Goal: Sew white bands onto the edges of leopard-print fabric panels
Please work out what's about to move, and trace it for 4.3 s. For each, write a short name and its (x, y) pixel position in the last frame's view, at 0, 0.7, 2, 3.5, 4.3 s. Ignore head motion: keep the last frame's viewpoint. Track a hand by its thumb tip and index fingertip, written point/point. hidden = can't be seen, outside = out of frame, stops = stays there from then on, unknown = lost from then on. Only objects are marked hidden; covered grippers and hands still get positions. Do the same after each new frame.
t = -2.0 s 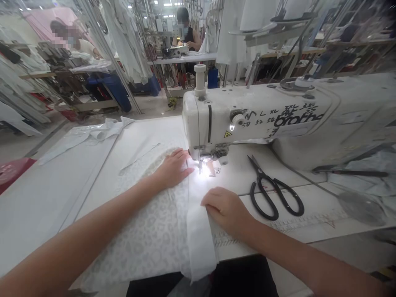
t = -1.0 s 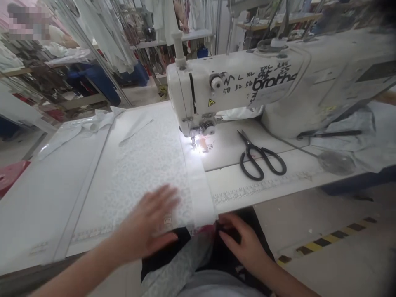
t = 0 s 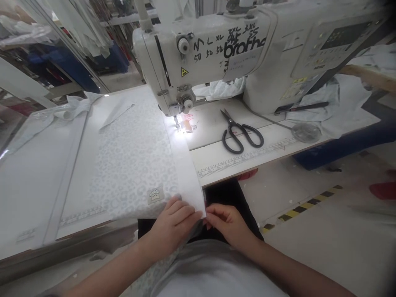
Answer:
leopard-print fabric panel with white band: (141, 163) (142, 163) (136, 149) (129, 136) (130, 132)
left hand: (193, 220)/(204, 216) (199, 218)/(205, 216) (175, 167)/(179, 152) (171, 144)/(180, 140) (170, 143)/(178, 136)
right hand: (204, 215)/(202, 222) (212, 212)/(207, 214) (191, 181)/(188, 191) (183, 137)/(176, 141) (183, 140)/(179, 140)

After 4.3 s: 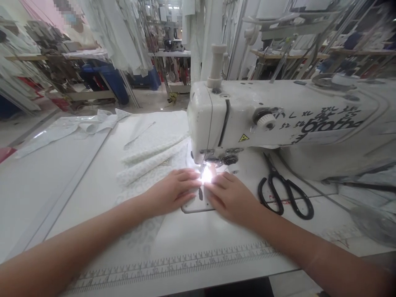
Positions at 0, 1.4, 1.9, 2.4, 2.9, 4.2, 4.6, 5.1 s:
leopard-print fabric panel with white band: (152, 172) (152, 165) (147, 168) (36, 203) (37, 213) (94, 173) (98, 172) (94, 174)
left hand: (195, 195)/(206, 186) (194, 185)/(203, 174) (179, 170)/(183, 173) outside (173, 184)/(173, 166) (192, 184)/(201, 176) (192, 183)/(201, 176) (195, 186)/(203, 183)

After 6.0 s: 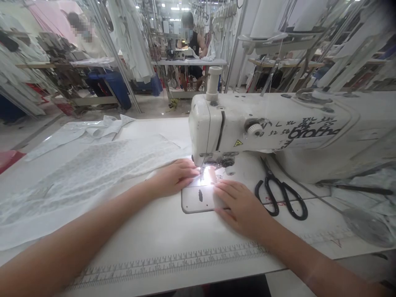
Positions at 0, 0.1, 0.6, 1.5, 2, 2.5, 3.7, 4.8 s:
leopard-print fabric panel with white band: (99, 173) (97, 174) (83, 180) (17, 247) (41, 274) (42, 285) (65, 267) (41, 296)
black scissors: (276, 188) (276, 188) (273, 187) (212, 258) outside (236, 278) (259, 286) (295, 207)
left hand: (193, 180)/(202, 177) (192, 178)/(202, 176) (196, 166)/(199, 168) (158, 258)/(167, 242) outside/(206, 287) outside/(204, 294) (210, 294)/(196, 284) outside/(189, 285)
right hand: (220, 207)/(215, 192) (231, 202)/(226, 193) (276, 201)/(283, 198) outside/(216, 282) outside outside outside outside

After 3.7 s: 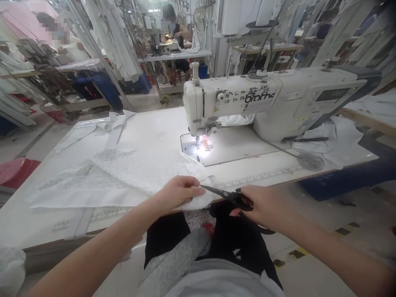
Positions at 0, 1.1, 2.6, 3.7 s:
leopard-print fabric panel with white band: (127, 180) (124, 181) (150, 235) (139, 282)
black scissors: (238, 200) (263, 157) stops
left hand: (205, 190)/(198, 193) (190, 197)/(193, 185) (194, 206)/(196, 199) (131, 250)/(131, 243)
right hand: (232, 210)/(249, 207) (198, 199)/(199, 206) (200, 212)/(199, 219) (182, 230)/(184, 229)

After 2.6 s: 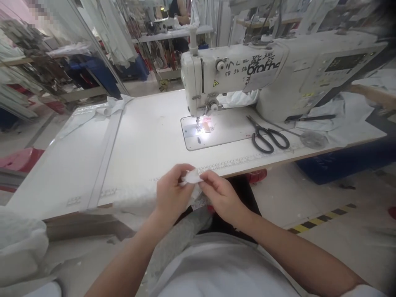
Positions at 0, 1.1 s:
leopard-print fabric panel with white band: (152, 202) (146, 243)
left hand: (193, 179)/(194, 173) (136, 218)/(136, 214)
right hand: (198, 183)/(197, 190) (184, 207)/(186, 206)

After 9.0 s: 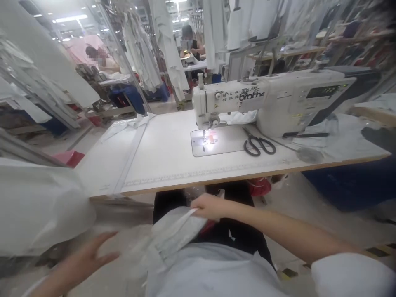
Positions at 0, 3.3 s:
leopard-print fabric panel: (170, 235) (172, 182)
left hand: (133, 230)/(131, 216) (193, 158)/(195, 149)
right hand: (195, 214)/(201, 216) (211, 208)/(210, 211)

